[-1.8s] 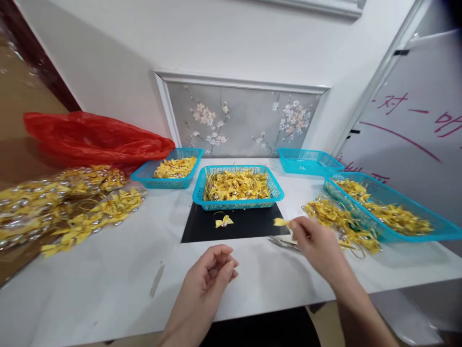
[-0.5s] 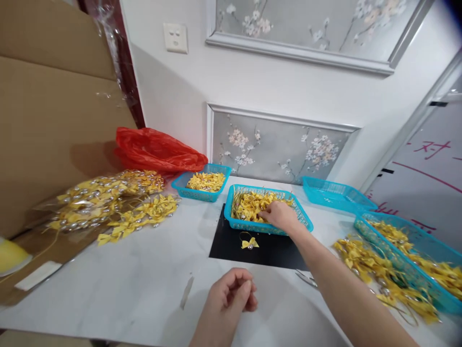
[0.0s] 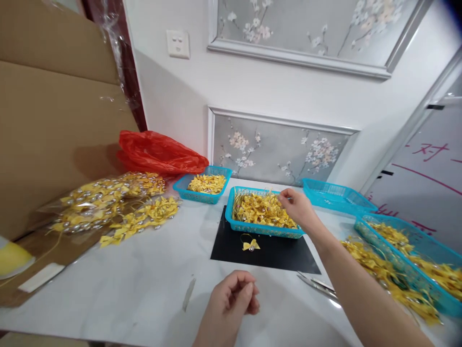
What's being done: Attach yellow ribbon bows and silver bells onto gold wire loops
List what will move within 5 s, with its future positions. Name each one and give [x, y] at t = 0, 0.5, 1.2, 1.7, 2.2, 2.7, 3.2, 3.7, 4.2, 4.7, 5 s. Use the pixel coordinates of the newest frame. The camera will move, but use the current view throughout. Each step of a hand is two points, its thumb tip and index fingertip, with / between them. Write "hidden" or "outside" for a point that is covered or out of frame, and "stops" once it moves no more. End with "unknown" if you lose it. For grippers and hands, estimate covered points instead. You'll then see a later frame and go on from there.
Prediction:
yellow ribbon bow with silver bell: [283, 214] [285, 212] [285, 294] [284, 297] [285, 290] [278, 289] [280, 292] [277, 299] [267, 292] [269, 282] [270, 278]
left hand: [256, 279]/[256, 285] [259, 276]/[257, 279] [286, 282]/[280, 281] [283, 286]/[278, 280] [287, 289]/[282, 277] [281, 282]/[279, 288] [274, 278]/[284, 305] [281, 289]/[287, 315] [267, 278]/[275, 289] [261, 273]/[272, 280] [259, 273]/[274, 277]
right hand: [274, 197]/[275, 194] [287, 194]/[288, 202] [304, 256]/[294, 259] [293, 305]/[278, 309] [292, 271]/[288, 298] [291, 282]/[289, 309] [288, 283]/[296, 319] [286, 293]/[291, 323] [307, 291]/[305, 318] [282, 309]/[277, 326] [280, 310]/[270, 305]

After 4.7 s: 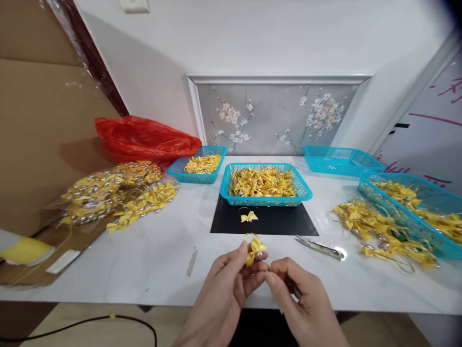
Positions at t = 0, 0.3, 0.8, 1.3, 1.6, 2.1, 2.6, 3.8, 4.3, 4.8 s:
yellow ribbon bow with silver bell: [256, 251] [257, 247] [256, 247] [252, 248] [261, 257] [360, 206] hidden hidden hidden hidden
yellow ribbon bow with silver bell: hidden hidden hidden hidden hidden hidden hidden [268, 187] [254, 239] [264, 248]
left hand: [249, 243]/[258, 248] [247, 244]/[260, 245] [264, 256]/[274, 247] [252, 250]/[264, 255] [257, 256]/[266, 276] [255, 238]/[256, 235] [252, 248]/[256, 245] [246, 246]/[251, 247] [264, 244]/[258, 234] [255, 257]/[268, 246]
right hand: [268, 272]/[265, 286] [265, 273]/[257, 270] [268, 261]/[257, 258] [284, 247]/[276, 244] [278, 245]/[272, 249] [360, 207]/[360, 214] [339, 193]/[336, 195] [265, 183]/[270, 189] [263, 232]/[263, 238] [260, 261]/[265, 262]

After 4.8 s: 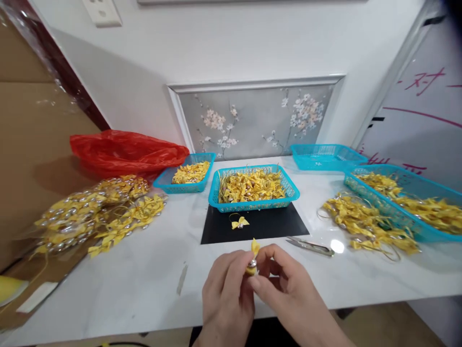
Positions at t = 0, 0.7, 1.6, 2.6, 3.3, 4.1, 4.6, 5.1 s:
yellow ribbon bow with silver bell: [253, 259] [259, 270] [265, 276] [265, 273] [259, 290] [259, 287] [254, 269] [265, 288]
left hand: [245, 269]/[256, 257] [246, 273]/[243, 266] [259, 274]/[258, 285] [263, 275]/[271, 288] [259, 267]/[258, 289] [260, 281]/[256, 289] [247, 285]/[270, 280] [265, 273]/[262, 280]
right hand: [248, 275]/[255, 274] [270, 273]/[253, 276] [266, 258]/[267, 276] [268, 260]/[269, 278] [260, 267]/[263, 286] [258, 269]/[262, 288] [258, 261]/[264, 281] [264, 259]/[264, 278]

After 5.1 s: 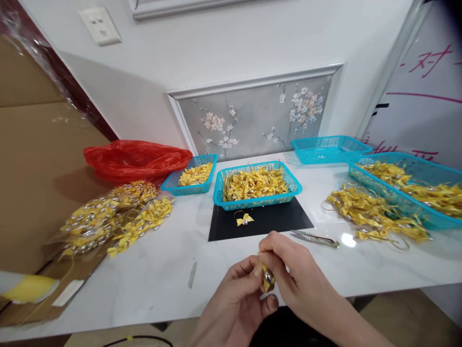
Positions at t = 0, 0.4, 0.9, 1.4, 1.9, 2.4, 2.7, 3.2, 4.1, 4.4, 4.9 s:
yellow ribbon bow with silver bell: [266, 277] [268, 283] [264, 263] [264, 274] [261, 270] [267, 280] [263, 277] [261, 273] [269, 284] [263, 271] [260, 265]
left hand: [266, 262]/[264, 270] [254, 252]/[260, 262] [253, 254]/[257, 269] [247, 255]/[257, 269] [253, 258]/[256, 276] [270, 276]/[269, 289] [264, 275]/[264, 280] [261, 269]/[263, 282] [261, 291]/[266, 280] [256, 265]/[254, 289] [253, 266]/[254, 289]
right hand: [265, 251]/[265, 267] [260, 257]/[268, 275] [269, 249]/[267, 261] [272, 260]/[277, 278] [277, 258]/[278, 275] [265, 265]/[278, 289] [267, 273]/[270, 297] [278, 265]/[278, 282] [270, 257]/[278, 282] [270, 258]/[277, 284] [256, 276]/[265, 303]

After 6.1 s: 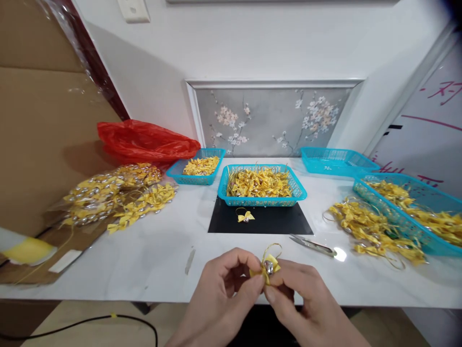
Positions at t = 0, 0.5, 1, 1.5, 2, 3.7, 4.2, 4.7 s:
yellow ribbon bow with silver bell: [269, 267] [269, 271] [267, 269] [265, 271] [269, 285] [124, 230] [135, 225] hidden
left hand: [266, 272]/[262, 280] [265, 270]/[262, 276] [262, 266]/[263, 270] [257, 264]/[261, 269] [262, 270]/[276, 282] [125, 229]/[122, 223] [143, 223]/[140, 216] [161, 260]/[171, 255]
right hand: [267, 286]/[276, 311] [269, 285]/[270, 312] [267, 279]/[269, 297] [267, 276]/[267, 301] [274, 256]/[264, 249] unknown

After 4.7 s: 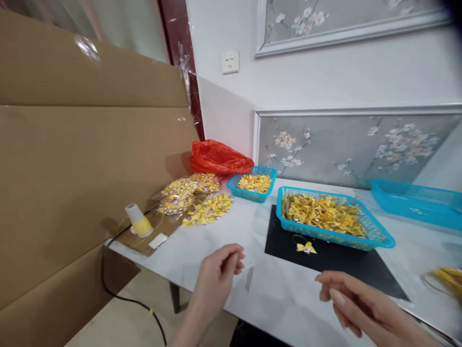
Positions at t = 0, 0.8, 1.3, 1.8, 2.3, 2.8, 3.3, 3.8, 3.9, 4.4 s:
yellow ribbon bow with silver bell: hidden [308, 210] [345, 206] [356, 286] [355, 284] [348, 277] [341, 277] [350, 291] [353, 285] [347, 290]
left hand: [236, 253]/[242, 252] [299, 267]/[302, 271] [300, 263]/[302, 267] [352, 271]/[356, 273] [351, 265]/[349, 282] [328, 260]/[348, 276] [368, 295]/[362, 306] [357, 304]/[348, 312] [353, 298]/[346, 315] [348, 281]/[338, 287]

